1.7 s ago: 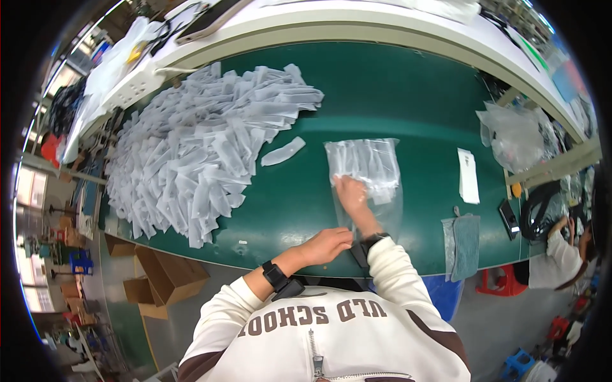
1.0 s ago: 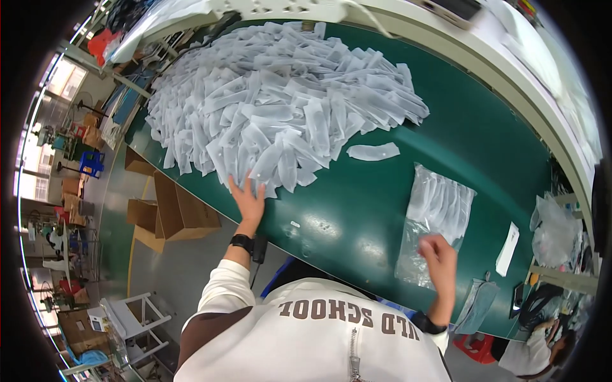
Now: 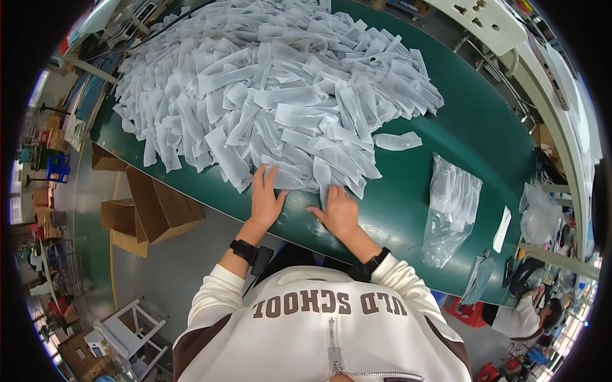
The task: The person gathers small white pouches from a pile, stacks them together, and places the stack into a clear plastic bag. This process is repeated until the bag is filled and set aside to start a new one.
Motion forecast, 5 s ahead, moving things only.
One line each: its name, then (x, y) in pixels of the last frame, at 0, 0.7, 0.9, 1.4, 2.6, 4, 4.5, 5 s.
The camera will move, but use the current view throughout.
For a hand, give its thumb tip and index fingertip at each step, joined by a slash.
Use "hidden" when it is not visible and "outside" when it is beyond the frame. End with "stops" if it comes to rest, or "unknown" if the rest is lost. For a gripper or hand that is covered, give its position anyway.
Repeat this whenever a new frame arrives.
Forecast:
stack of white pouches: hidden hidden hidden (291, 231) (291, 209) (335, 228) (360, 232) (427, 288)
left hand: (280, 187)/(277, 168) (303, 210)/(306, 201) (317, 219)/(319, 217) (305, 209)/(309, 207) (297, 225)/(296, 208) (326, 246)/(342, 219) (360, 233)/(369, 214) (426, 248)/(443, 236)
right hand: (319, 204)/(333, 200) (369, 215)/(372, 211) (368, 212)/(375, 209) (299, 226)/(306, 220) (307, 208)/(308, 200) (347, 227)/(350, 209) (353, 250)/(368, 221) (418, 307)/(433, 292)

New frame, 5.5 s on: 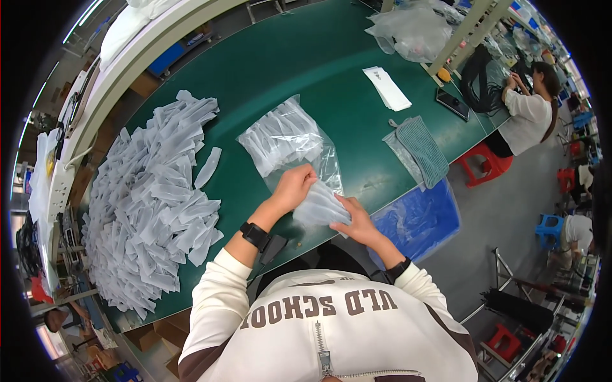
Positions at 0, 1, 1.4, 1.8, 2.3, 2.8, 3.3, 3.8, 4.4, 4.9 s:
stack of white pouches: (320, 207) (320, 154) hidden hidden hidden hidden hidden hidden hidden hidden
stack of white pouches: hidden hidden (216, 240) (225, 252) (226, 257) (220, 257) (219, 258) (227, 258) (233, 252) (235, 239)
left hand: (314, 180)/(312, 177) (300, 196)/(295, 193) (213, 256)/(202, 250) (220, 267)/(214, 257) (225, 262)/(221, 257) (218, 263)/(215, 255) (217, 270)/(213, 258) (228, 273)/(222, 255) (235, 266)/(224, 243) (230, 236)/(222, 221)
right hand: (332, 224)/(338, 195) (327, 169)/(330, 144) (279, 214)/(273, 210) (229, 228)/(221, 224) (236, 241)/(228, 238) (222, 244)/(215, 238) (220, 246)/(212, 239) (223, 219)/(214, 213) (243, 252)/(231, 235) (252, 258)/(227, 229)

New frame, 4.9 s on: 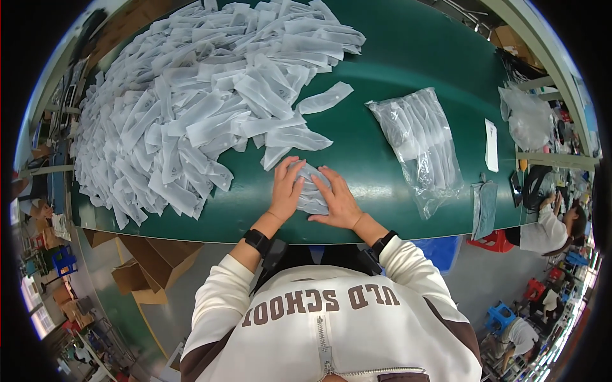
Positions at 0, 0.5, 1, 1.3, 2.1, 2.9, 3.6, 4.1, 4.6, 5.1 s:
stack of white pouches: (310, 190) (321, 189) (438, 241) (435, 217) hidden hidden hidden hidden hidden hidden
stack of white pouches: hidden hidden hidden hidden hidden (305, 184) (295, 170) (296, 179) (303, 186) (297, 185)
left hand: (303, 183)/(303, 161) (310, 173)/(315, 169) (419, 206)/(424, 192) (424, 198)/(425, 193) (352, 167)/(357, 156) (298, 186)/(297, 178) (288, 185)/(288, 177) (286, 189)/(289, 181) (290, 198)/(295, 176) (294, 202)/(297, 181)
right hand: (314, 218)/(313, 176) (324, 209)/(323, 175) (431, 264)/(431, 240) (439, 235)/(433, 215) (420, 202)/(429, 187) (304, 148)/(297, 138) (305, 131)/(302, 118) (303, 175)/(298, 163) (302, 135)/(303, 123) (287, 152)/(288, 140)

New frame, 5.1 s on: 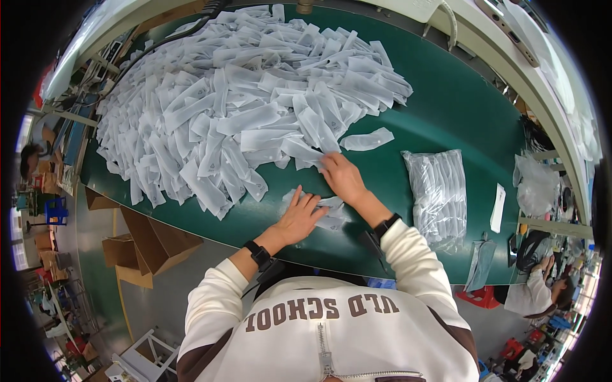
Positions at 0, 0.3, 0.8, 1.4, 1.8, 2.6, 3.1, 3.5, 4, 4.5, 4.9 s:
stack of white pouches: (321, 211) (319, 212) (323, 211) (329, 210) (326, 206) (433, 278) (445, 221) hidden hidden hidden hidden
left hand: (314, 226)/(322, 208) (316, 229)/(323, 203) (314, 229)/(324, 203) (321, 228)/(338, 199) (326, 221)/(333, 197) (433, 251)/(440, 241) (437, 252)/(438, 251) (368, 164)/(370, 150) (349, 162)/(344, 141) (333, 186)/(328, 165) (317, 179)/(311, 177)
right hand: (320, 179)/(324, 168) (323, 182)/(325, 171) (321, 163)/(327, 149) (341, 201)/(342, 191) (330, 231)/(337, 196) (419, 293)/(442, 289) (435, 220)/(465, 216) (442, 255)/(456, 249) (441, 241)/(448, 232) (352, 196)/(352, 187) (348, 193)/(350, 181)

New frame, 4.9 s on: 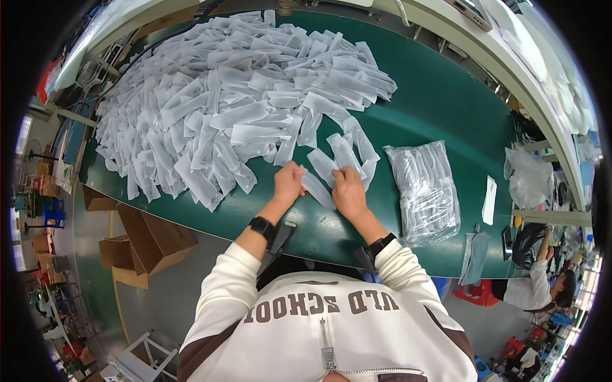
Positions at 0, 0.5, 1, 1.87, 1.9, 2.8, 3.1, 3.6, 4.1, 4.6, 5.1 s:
stack of white pouches: (317, 188) (303, 195) (306, 209) (318, 209) (319, 210) (326, 217) (330, 221) (332, 223) (329, 224) (330, 217) (325, 212)
left hand: (304, 173)/(298, 172) (293, 193)/(290, 186) (308, 208)/(310, 201) (310, 221)/(317, 208) (311, 222)/(317, 210) (327, 239)/(334, 206) (329, 240)/(335, 208) (330, 240)/(337, 209) (327, 241)/(329, 208) (329, 237)/(329, 203) (315, 206)/(309, 196)
right hand: (335, 186)/(336, 173) (334, 183)/(337, 173) (327, 196)/(331, 185) (332, 197)/(339, 189) (338, 195)/(346, 188) (337, 222)/(337, 205) (347, 188)/(343, 172) (332, 186)/(327, 175) (336, 190)/(339, 175) (335, 225)/(337, 197) (334, 237)/(341, 200)

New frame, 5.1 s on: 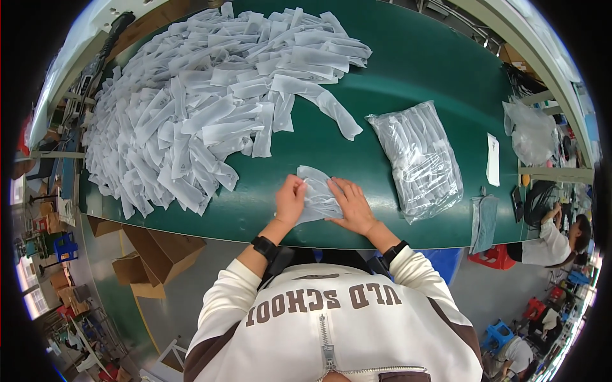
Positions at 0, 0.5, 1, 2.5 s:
stack of white pouches: (317, 195) (317, 195) (348, 215) (404, 167)
left hand: (306, 190)/(298, 181) (309, 175)/(307, 161) (349, 187)/(354, 183) (408, 205)/(407, 203)
right hand: (329, 220)/(329, 181) (327, 218)/(330, 180) (351, 235)/(362, 203) (391, 178)/(408, 161)

